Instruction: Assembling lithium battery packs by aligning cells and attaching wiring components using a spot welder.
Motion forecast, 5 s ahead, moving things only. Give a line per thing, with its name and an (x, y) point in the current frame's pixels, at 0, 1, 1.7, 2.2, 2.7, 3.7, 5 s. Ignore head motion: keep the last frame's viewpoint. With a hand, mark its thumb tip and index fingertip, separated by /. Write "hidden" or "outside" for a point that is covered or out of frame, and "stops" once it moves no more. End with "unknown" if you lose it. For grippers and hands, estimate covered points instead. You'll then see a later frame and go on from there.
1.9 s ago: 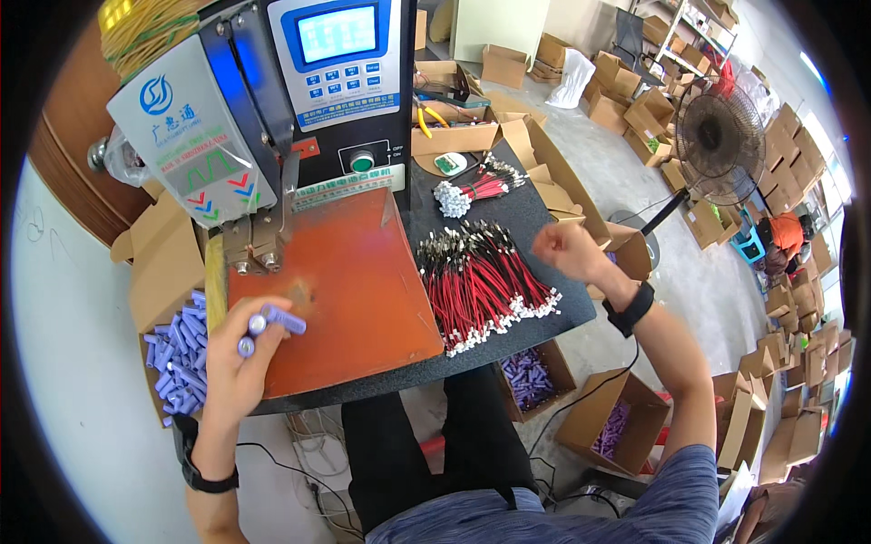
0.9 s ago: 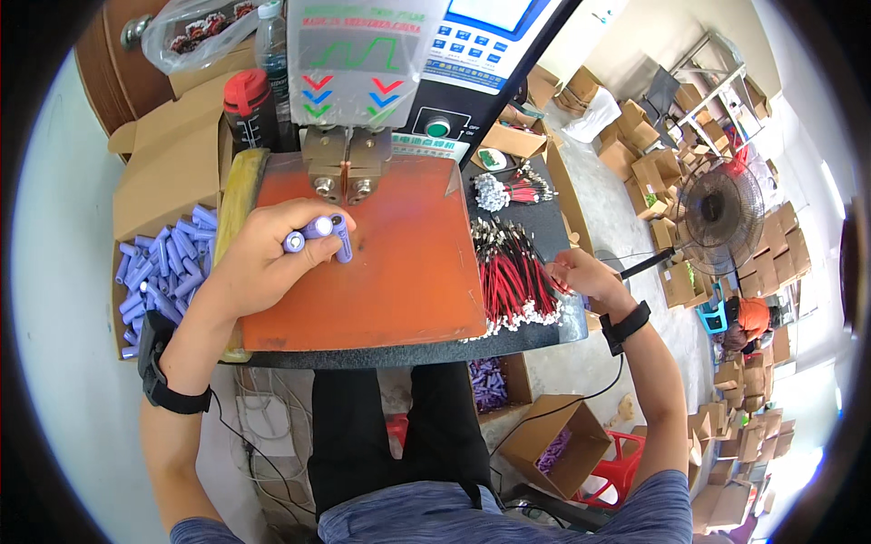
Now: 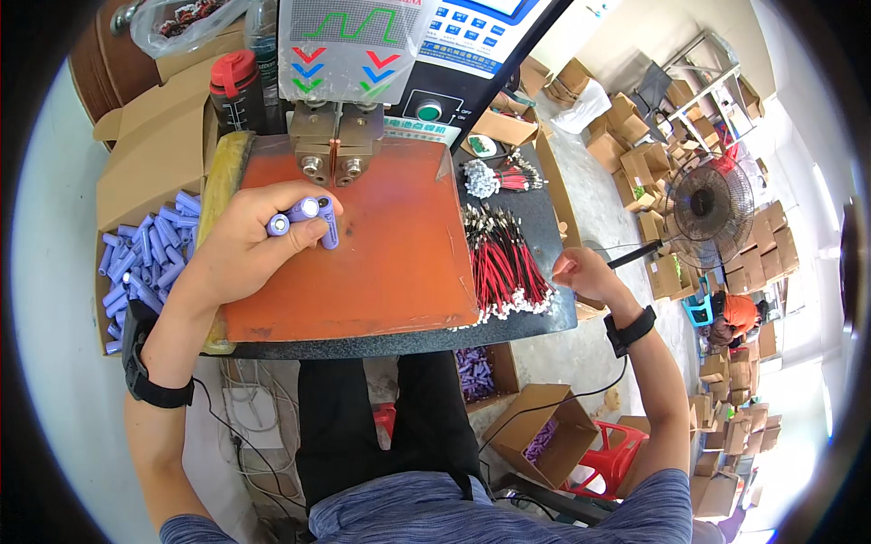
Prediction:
purple battery cell: (328, 224) (329, 221) (340, 207) (343, 212) (334, 210) (337, 201) (305, 186)
purple battery cell: (305, 209) (306, 215) (323, 218) (321, 221) (310, 216) (313, 206) (288, 194)
purple battery cell: (279, 224) (280, 229) (299, 231) (298, 232) (284, 222) (289, 220) (275, 210)
red and black wire lead: (561, 269) (563, 230) (376, 189) (394, 187) (386, 183) (373, 191) (377, 185)
left hand: (322, 226)/(336, 214) (324, 236)/(336, 212) (332, 222)/(340, 200) (331, 227)/(339, 206) (330, 228)/(334, 201) (333, 218)/(333, 198) (316, 196)/(314, 174)
right hand: (552, 279)/(558, 275) (584, 229)/(578, 224) (368, 178)/(363, 171) (375, 186)/(370, 180) (372, 188)/(370, 182) (362, 200)/(366, 191) (375, 185)/(375, 179)

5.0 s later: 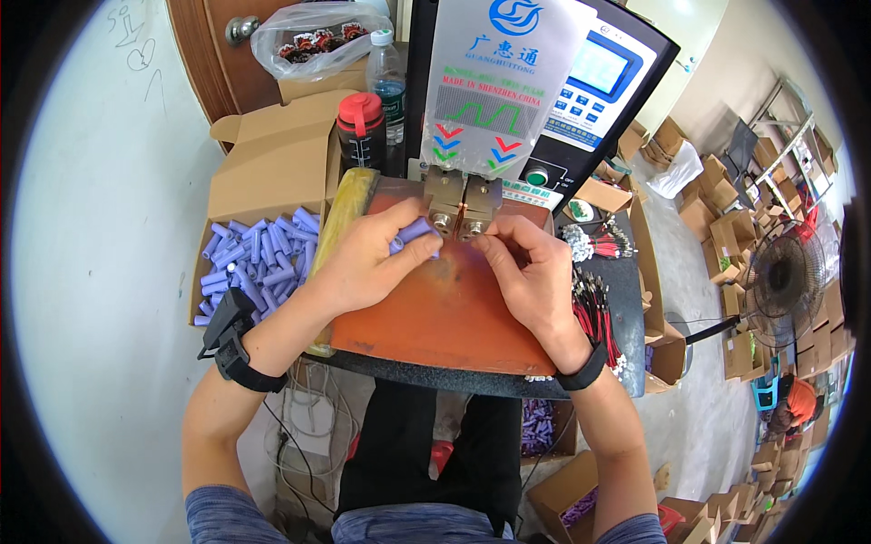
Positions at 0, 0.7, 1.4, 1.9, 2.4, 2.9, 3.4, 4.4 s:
purple battery cell: (425, 231) (448, 251) (451, 247) (447, 249) (482, 274) (609, 428) hidden hidden
purple battery cell: (408, 235) (427, 255) (429, 251) (427, 251) (424, 255) (415, 230) (406, 259) (445, 260)
purple battery cell: (395, 246) (410, 261) (414, 260) (412, 260) (401, 264) (384, 244) (371, 246) (412, 272)
red and black wire lead: (487, 241) (491, 250) (488, 248) (480, 248) (512, 270) (634, 417) hidden hidden
red and black wire lead: hidden hidden hidden hidden hidden hidden (620, 336) (600, 276)
left hand: (433, 241)/(434, 222) (450, 272)/(446, 251) (450, 267)/(449, 251) (448, 267)/(450, 247) (432, 270)/(442, 254) (416, 238)/(410, 241) (422, 269)/(414, 246) (441, 271)/(449, 258)
right hand: (485, 240)/(486, 235) (473, 251)/(478, 246) (467, 249)/(476, 244) (466, 251)/(475, 245) (508, 268)/(510, 264) (636, 405)/(639, 396) (612, 339)/(618, 343) (601, 281)/(592, 269)

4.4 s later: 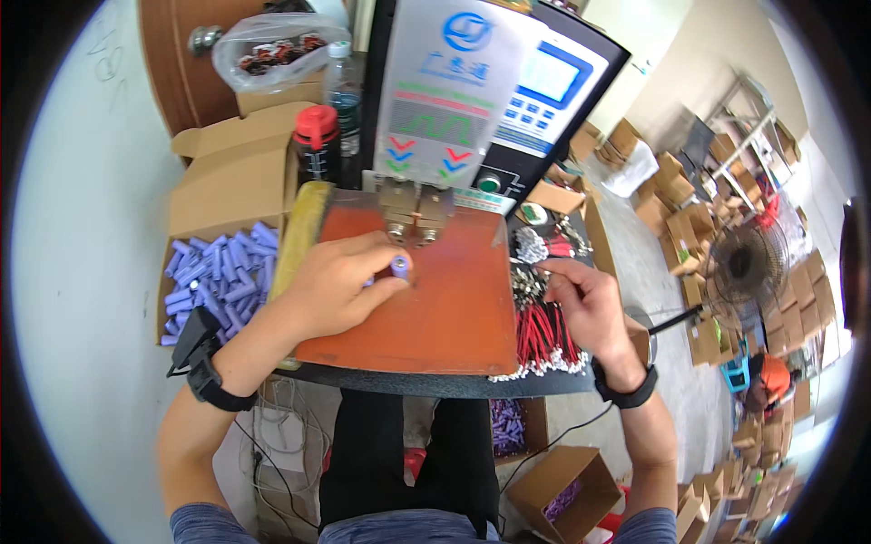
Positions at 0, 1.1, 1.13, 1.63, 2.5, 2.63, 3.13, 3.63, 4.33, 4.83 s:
purple battery cell: (400, 268) (405, 258) (406, 257) (404, 259) (370, 249) (374, 241) (405, 256) (406, 256) (404, 256) (413, 263)
purple battery cell: (369, 282) hidden hidden hidden (344, 246) (351, 253) (369, 273) (372, 272) (367, 272) (364, 273)
red and black wire lead: (554, 275) (438, 254) (438, 254) (434, 256) (435, 246) (442, 239) (432, 257) (434, 256) (432, 253) (442, 253)
left hand: (396, 279)/(403, 266) (403, 272)/(393, 262) (403, 271)/(393, 262) (402, 271)/(394, 262) (377, 231)/(377, 218) (387, 246)/(384, 230) (401, 276)/(397, 261) (402, 272)/(397, 263) (400, 272)/(398, 261) (397, 278)/(395, 270)
right hand: (555, 279)/(545, 269) (425, 257)/(430, 253) (425, 258)/(430, 253) (423, 258)/(431, 258) (443, 249)/(449, 240) (442, 246)/(447, 237) (436, 249)/(436, 244) (432, 252)/(434, 248) (424, 256)/(431, 252) (438, 253)/(440, 248)

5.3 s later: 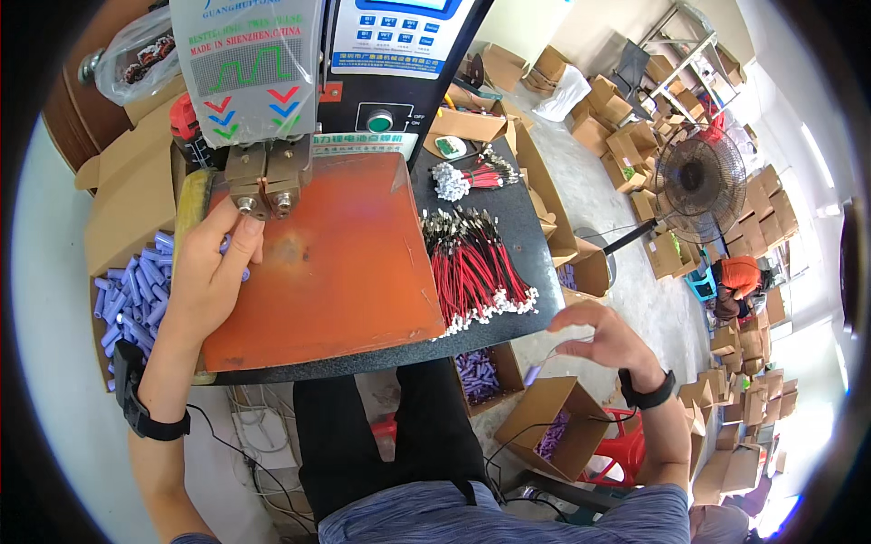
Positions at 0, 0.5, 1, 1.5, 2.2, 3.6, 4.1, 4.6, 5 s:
purple battery cell: (234, 258) (238, 243) (251, 237) (254, 236) (257, 237) (296, 234) stops
red and black wire lead: hidden (518, 272) (522, 270) (523, 258) (531, 250) (333, 209) (335, 214) stops
left hand: (256, 216)/(257, 236) (269, 258)/(255, 239) (271, 258)/(260, 232) (274, 253)/(264, 235) (277, 253)/(267, 232) (291, 259)/(290, 233) (287, 258)/(285, 239) stops
right hand: (558, 346)/(555, 331) (513, 269)/(523, 275) (516, 266)/(521, 273) (519, 250)/(523, 258) (532, 247)/(537, 250) (320, 202)/(314, 199) (316, 214)/(315, 214) (305, 225)/(306, 217) (305, 224)/(309, 217)

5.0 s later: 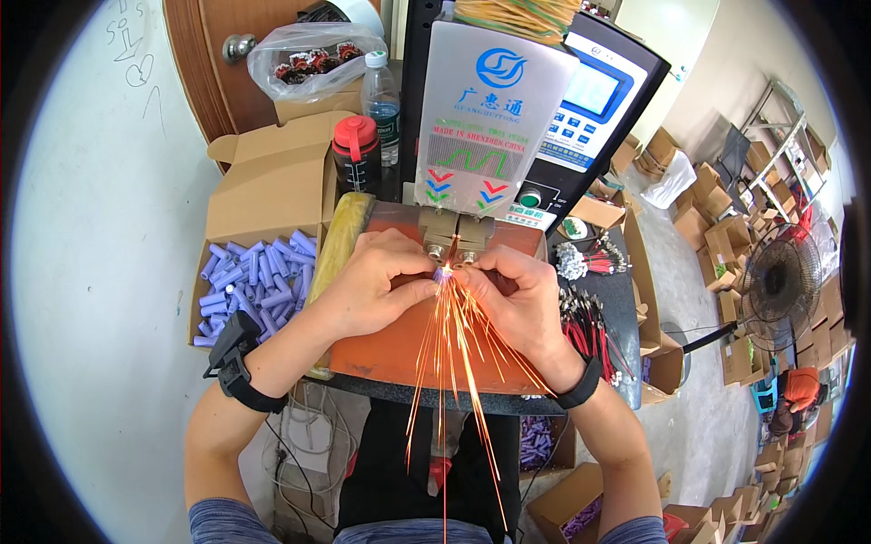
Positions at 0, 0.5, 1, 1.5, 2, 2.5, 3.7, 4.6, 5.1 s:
purple battery cell: (442, 275) (440, 275) (424, 263) (441, 270) (442, 270) (440, 270) (454, 277) stops
red and black wire lead: (485, 273) (481, 270) (487, 264) (487, 272) (485, 271) (480, 272) (500, 263) stops
left hand: (433, 290)/(431, 275) (425, 290)/(430, 269) (426, 271)/(421, 265) (439, 289)/(428, 282) (441, 286)/(434, 274) (437, 286)/(435, 272) (301, 263)/(316, 240) (308, 272)/(314, 255) (302, 273)/(308, 254)
right hand: (463, 273)/(466, 267) (460, 280)/(466, 268) (475, 261)/(474, 254) (467, 272)/(472, 268) (464, 271)/(471, 268) (461, 274)/(469, 269) (479, 265)/(489, 269) stops

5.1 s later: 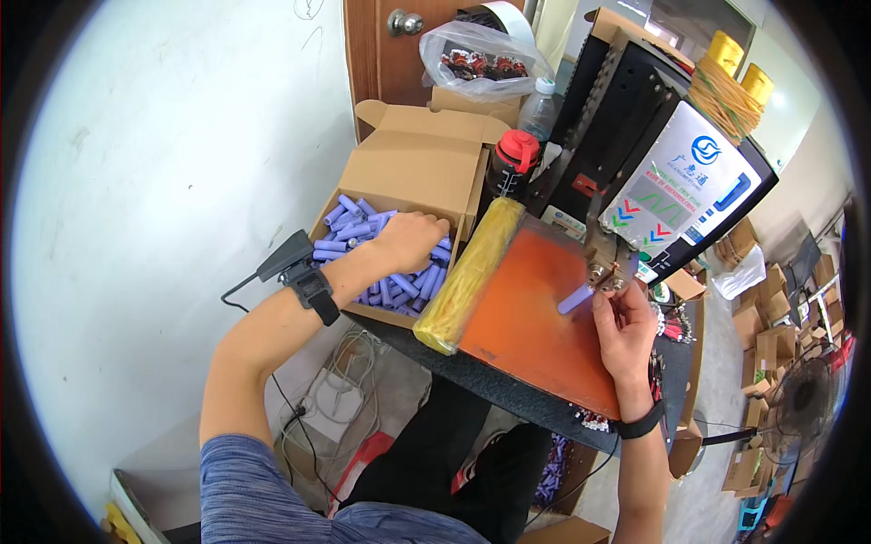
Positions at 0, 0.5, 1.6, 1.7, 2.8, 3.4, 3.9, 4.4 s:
purple battery cell: (576, 299) (575, 300) (573, 299) (572, 300) (579, 297) (658, 456) hidden hidden
handful of purple battery cells: (438, 246) (393, 215) (417, 238) (423, 237) (546, 288) (533, 277) (541, 287) (543, 284)
red and black wire lead: (612, 301) (613, 302) (611, 301) (611, 303) (611, 302) (681, 457) hidden hidden
red and black wire lead: hidden hidden hidden hidden hidden (673, 408) (661, 406) (690, 390)
left hand: (420, 253)/(432, 237) (404, 214)/(405, 212) (426, 237)/(439, 222) (436, 245)/(447, 224) (560, 316)/(570, 294) (548, 302)/(555, 281) (548, 307)/(551, 293) (553, 300)/(558, 286)
right hand: (597, 293)/(603, 301) (596, 295)/(605, 303) (596, 295)/(604, 301) (594, 295)/(602, 302) (599, 294)/(602, 295) (674, 461)/(674, 459) (660, 408)/(666, 403) (695, 391)/(695, 385)

